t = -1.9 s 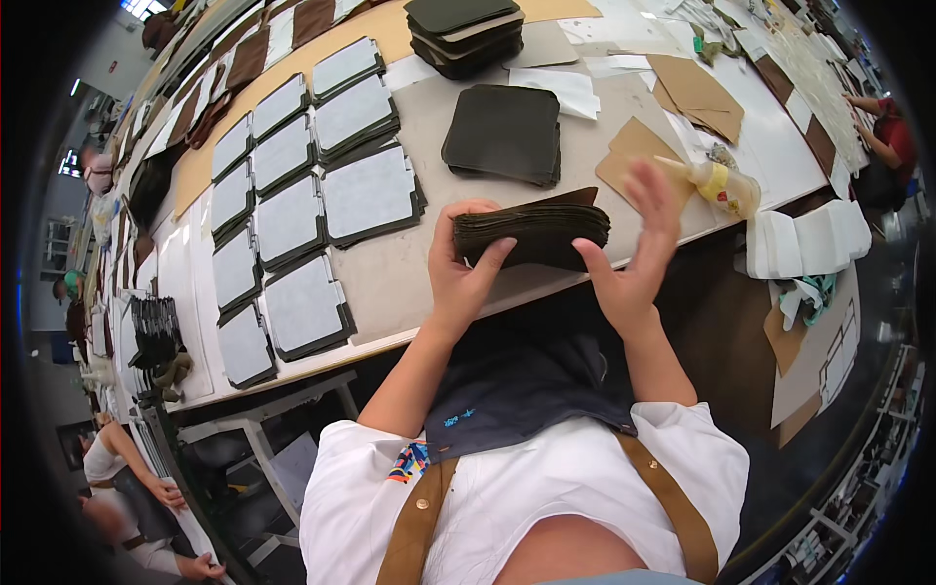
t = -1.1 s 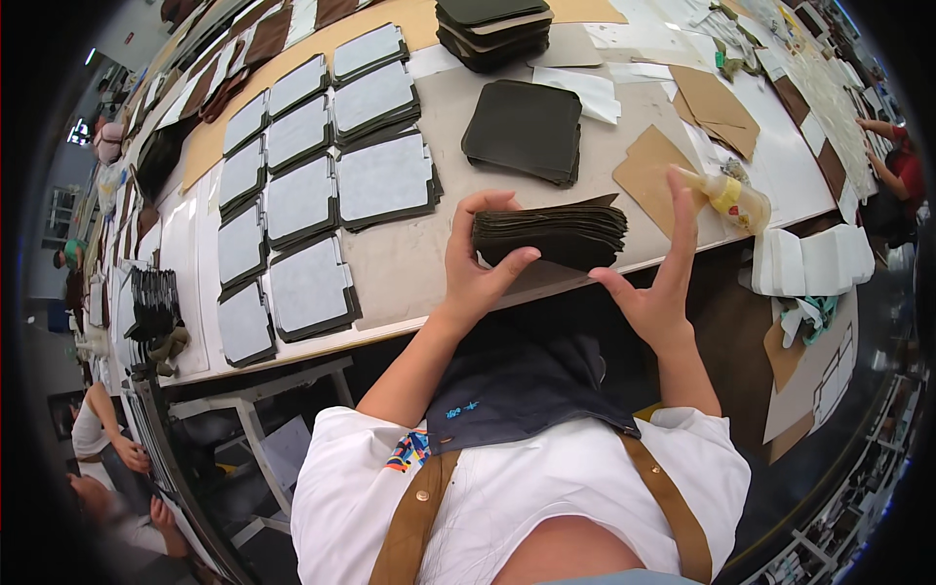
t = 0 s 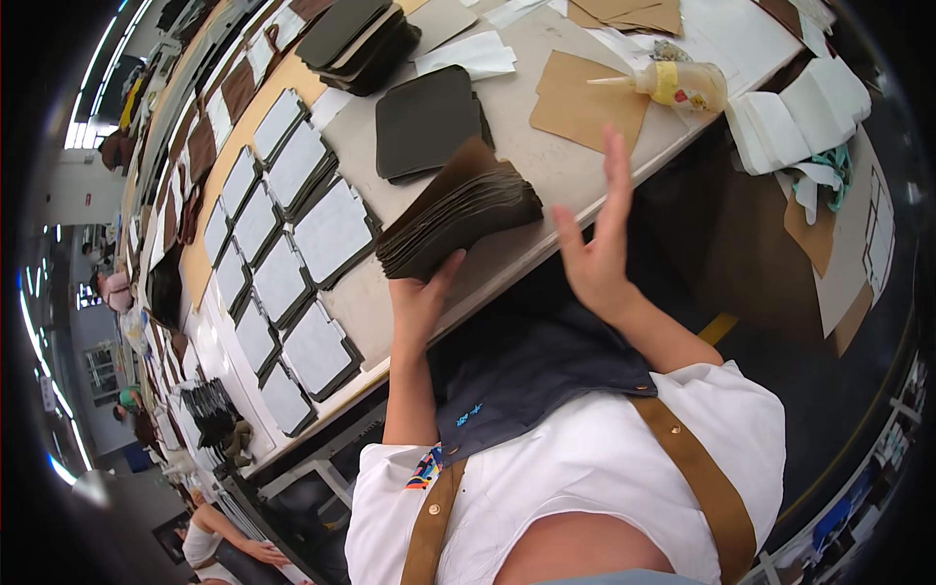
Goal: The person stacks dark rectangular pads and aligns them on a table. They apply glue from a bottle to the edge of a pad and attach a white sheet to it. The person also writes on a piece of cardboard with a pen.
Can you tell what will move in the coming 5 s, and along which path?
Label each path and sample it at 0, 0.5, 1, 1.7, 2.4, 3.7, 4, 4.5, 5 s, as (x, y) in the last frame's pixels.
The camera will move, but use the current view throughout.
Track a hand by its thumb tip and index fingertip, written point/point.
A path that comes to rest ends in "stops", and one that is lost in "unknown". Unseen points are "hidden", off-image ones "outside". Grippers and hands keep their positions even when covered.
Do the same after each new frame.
stack of dark notched pads: (458, 216) (440, 217) (441, 226) (431, 238) (424, 217) (433, 240) (440, 229) (441, 222) (418, 206)
left hand: (461, 252)/(446, 229) (448, 252)/(426, 223) (435, 258)/(411, 226) (426, 261)/(409, 235) (429, 256)/(401, 227) (446, 260)/(424, 232) (452, 252)/(436, 230) (424, 244)/(407, 212) (383, 229)/(369, 207)
right hand: (553, 206)/(617, 140) (505, 238)/(545, 146) (478, 262)/(512, 152) (521, 218)/(520, 185) (490, 241)/(549, 142) (455, 242)/(465, 125) (484, 226)/(472, 199) (495, 220)/(483, 196) (461, 213)/(470, 141)

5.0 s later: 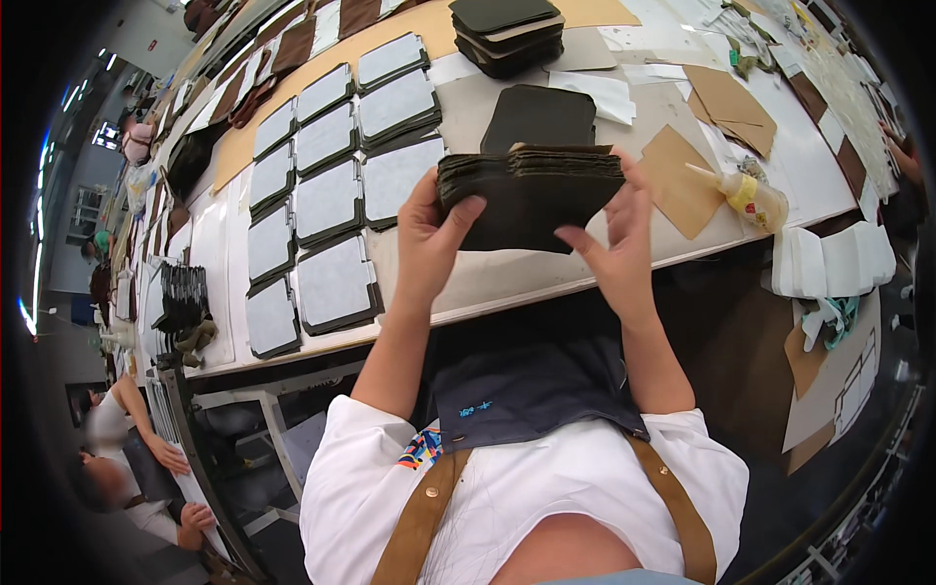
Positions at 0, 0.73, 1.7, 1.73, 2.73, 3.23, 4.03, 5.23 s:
stack of dark notched pads: (526, 195) (522, 207) (517, 217) (517, 214) (523, 211) (535, 209) (565, 223) (555, 226)
left hand: (484, 199)/(479, 173) (498, 226)/(487, 210) (487, 225)/(471, 199) (486, 226)/(471, 201) (511, 241)/(497, 211) (526, 246)/(507, 214) (524, 205)/(514, 167) (525, 193)/(518, 192)
right hand: (560, 218)/(597, 165) (580, 238)/(656, 184) (553, 249)/(635, 191) (549, 252)/(628, 191) (553, 260)/(637, 198) (550, 256)/(616, 188) (577, 248)/(586, 213) (570, 254)/(570, 226)

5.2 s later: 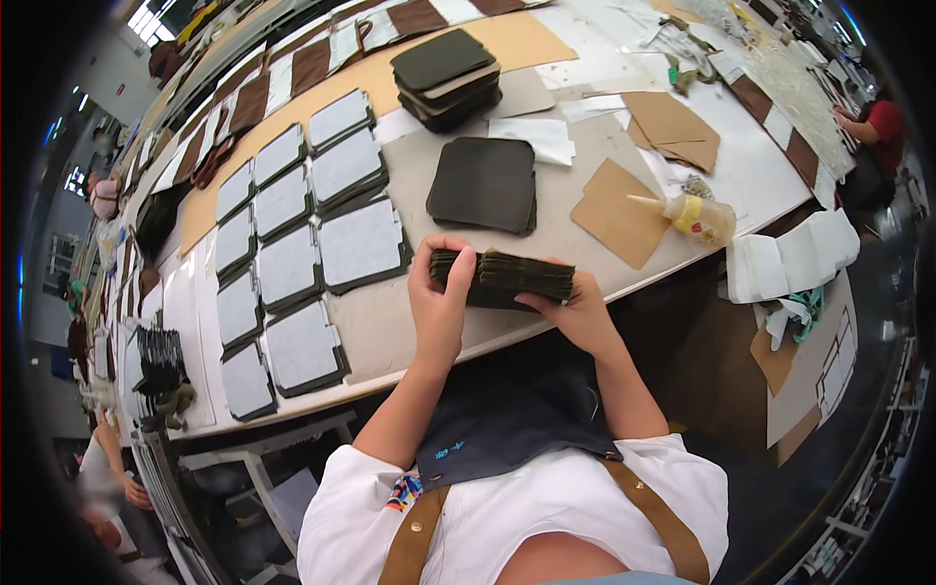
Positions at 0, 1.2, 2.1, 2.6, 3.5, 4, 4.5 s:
stack of dark notched pads: (502, 278) (495, 252) (511, 268) (497, 270) (504, 268) (496, 262) (487, 266)
left hand: (469, 251)/(463, 250) (457, 280)/(460, 260) (482, 268)/(473, 239) (468, 250)/(473, 238) (486, 285)/(477, 264) (480, 289)/(478, 272) (475, 292)/(470, 268)
right hand: (520, 301)/(518, 274) (536, 282)/(547, 247) (542, 290)/(539, 256) (503, 310)/(492, 223) (534, 283)/(540, 258) (555, 287)/(603, 232) (521, 304)/(592, 237)

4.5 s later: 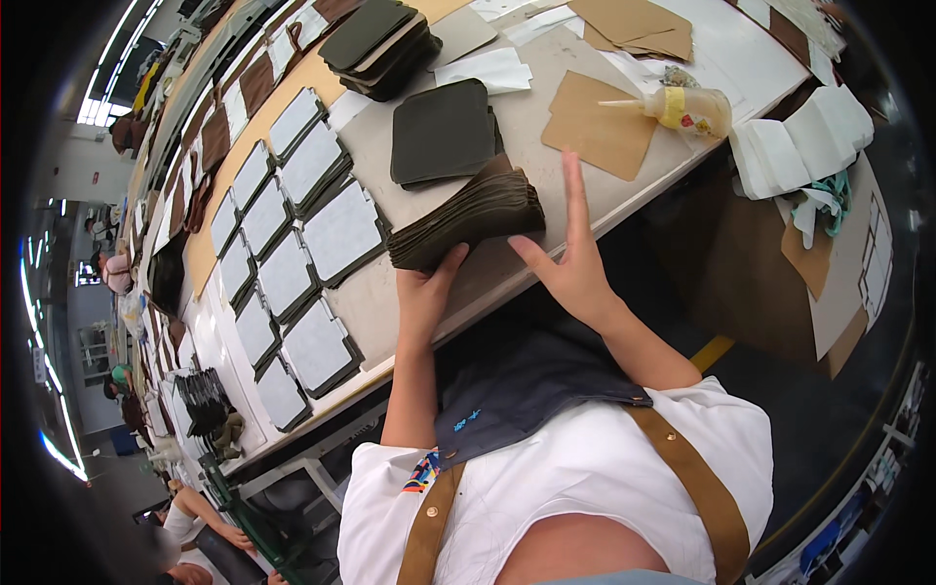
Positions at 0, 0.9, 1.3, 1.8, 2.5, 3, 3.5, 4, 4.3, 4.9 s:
stack of dark notched pads: (467, 218) (487, 217) (482, 203) (483, 197) (490, 197) (478, 210) (459, 225) (475, 219) (470, 212) (477, 251)
left hand: (461, 248)/(451, 225) (480, 246)/(474, 229) (467, 239)/(454, 212) (444, 238)/(439, 200) (443, 242)/(431, 207) (458, 235)/(443, 213) (471, 237)/(449, 206) (463, 235)/(443, 213) (464, 246)/(447, 218) (445, 258)/(408, 225)
right hand: (506, 250)/(564, 158) (541, 216)/(532, 189) (538, 208)/(535, 180) (547, 210)/(549, 169) (549, 211)/(549, 173) (545, 213)/(533, 185) (509, 217)/(465, 180) (502, 230)/(508, 194) (508, 236)/(505, 198) (526, 242)/(540, 171)

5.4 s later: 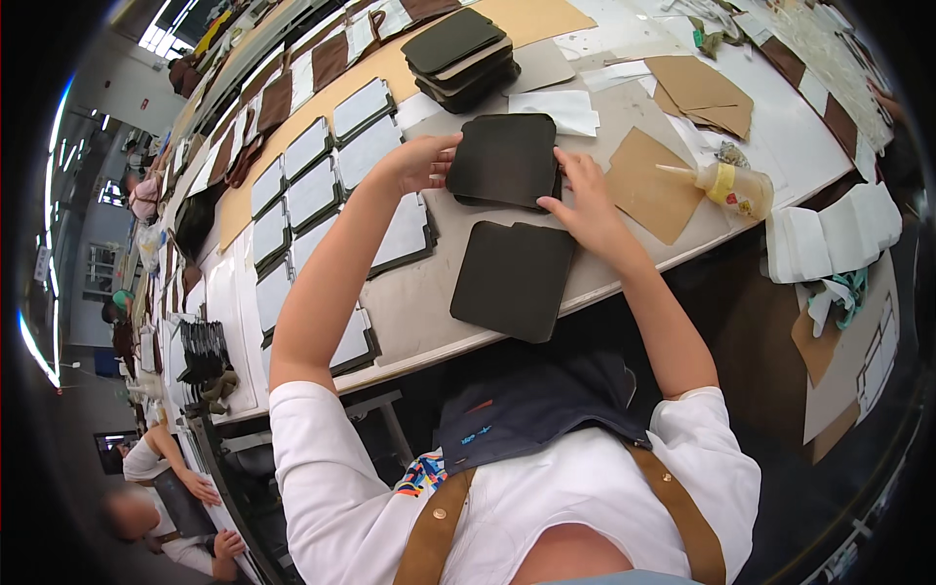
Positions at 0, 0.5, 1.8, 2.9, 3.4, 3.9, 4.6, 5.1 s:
left hand: (461, 134)/(469, 147) (471, 145)/(468, 138) (508, 180)/(465, 144) (495, 176)/(473, 143) stops
right hand: (544, 200)/(557, 148) (543, 191)/(567, 141) (523, 177)/(547, 129) (535, 174)/(540, 142) (533, 168)/(545, 135) (544, 167)/(546, 140) (541, 156)/(542, 135) (538, 164)/(540, 137)

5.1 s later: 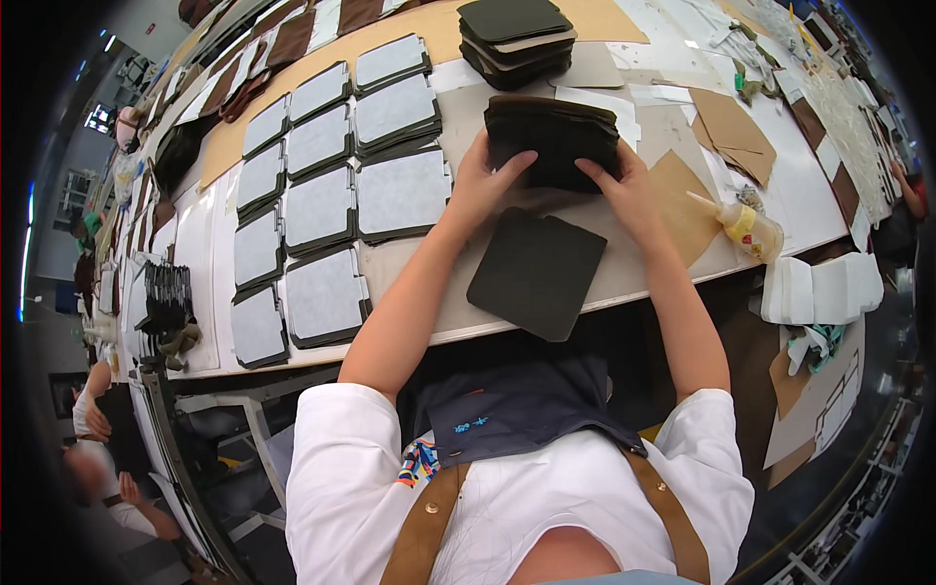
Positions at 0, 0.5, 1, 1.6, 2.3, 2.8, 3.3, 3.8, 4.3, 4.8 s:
single dark pad: hidden hidden hidden hidden (569, 102) (543, 177) hidden hidden hidden hidden
left hand: (533, 157)/(520, 127) (541, 164)/(527, 132) (549, 165)/(532, 132) (551, 165)/(533, 133) (548, 161)/(534, 130) (516, 136)/(534, 135) (536, 151)/(534, 132) (517, 141)/(531, 134) stops
right hand: (578, 162)/(583, 135) (584, 128)/(581, 115) (551, 117)/(549, 111) (551, 116)/(554, 114) (616, 69)/(611, 55) (572, 153)/(568, 146) (581, 149)/(576, 122) (590, 149)/(565, 126) (590, 154)/(567, 133) (561, 143)/(560, 132)

